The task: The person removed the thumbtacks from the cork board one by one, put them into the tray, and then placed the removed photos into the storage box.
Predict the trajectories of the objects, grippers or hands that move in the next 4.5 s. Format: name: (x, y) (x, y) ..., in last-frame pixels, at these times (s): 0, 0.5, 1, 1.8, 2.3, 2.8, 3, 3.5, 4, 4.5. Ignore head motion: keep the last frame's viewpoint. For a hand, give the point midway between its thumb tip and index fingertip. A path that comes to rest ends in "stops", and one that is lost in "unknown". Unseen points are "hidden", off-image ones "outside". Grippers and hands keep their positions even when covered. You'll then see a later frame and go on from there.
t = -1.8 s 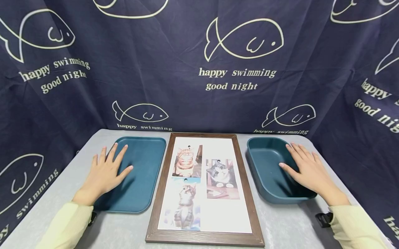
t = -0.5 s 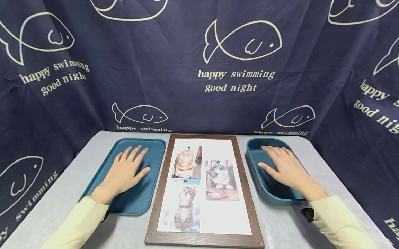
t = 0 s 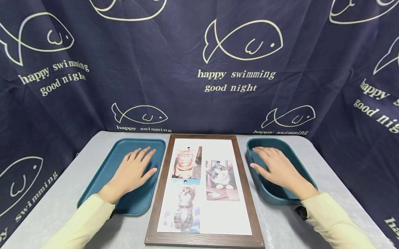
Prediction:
left hand: (158, 160) (169, 162) (182, 165) (198, 166) (206, 165) (212, 164) (214, 164) (217, 163) (219, 164) (222, 163)
right hand: (257, 157) (247, 161) (238, 166) (231, 176) (229, 179) (229, 182) stops

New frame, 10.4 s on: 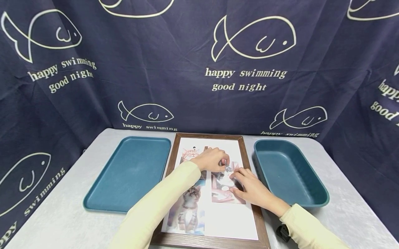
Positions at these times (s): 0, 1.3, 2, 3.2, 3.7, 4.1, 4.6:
small dark thumbtack: (225, 165) (225, 167) (221, 165) (196, 159) (182, 156) (171, 155) (162, 155)
left hand: (230, 167) (227, 170) (224, 166) (198, 159) (184, 156) (173, 155) (164, 156)

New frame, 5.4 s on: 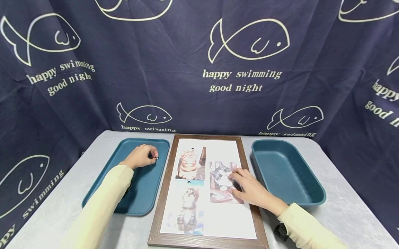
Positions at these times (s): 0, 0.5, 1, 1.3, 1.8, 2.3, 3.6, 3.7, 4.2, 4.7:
left hand: (159, 159) (161, 158) (170, 156) (174, 156) (181, 156) (190, 159) (211, 165) (213, 164) (218, 165) (219, 166)

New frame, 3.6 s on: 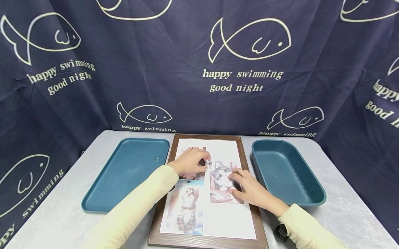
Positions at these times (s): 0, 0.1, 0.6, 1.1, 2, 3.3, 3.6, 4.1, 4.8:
left hand: (211, 165) (212, 164) (218, 165) stops
right hand: (233, 185) (233, 185) (233, 185) (233, 185) (233, 185) (242, 170) (248, 167) (263, 163) (288, 159)

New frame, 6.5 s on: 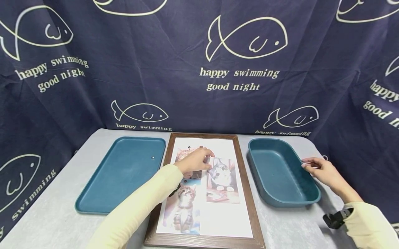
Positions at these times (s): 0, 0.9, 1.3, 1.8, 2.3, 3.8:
photo of a gray and white cat: (223, 179) (223, 179) (222, 178) (223, 176) (224, 173) (241, 162)
left hand: (217, 163) (218, 161) (217, 159) (219, 156) (220, 153) (234, 142)

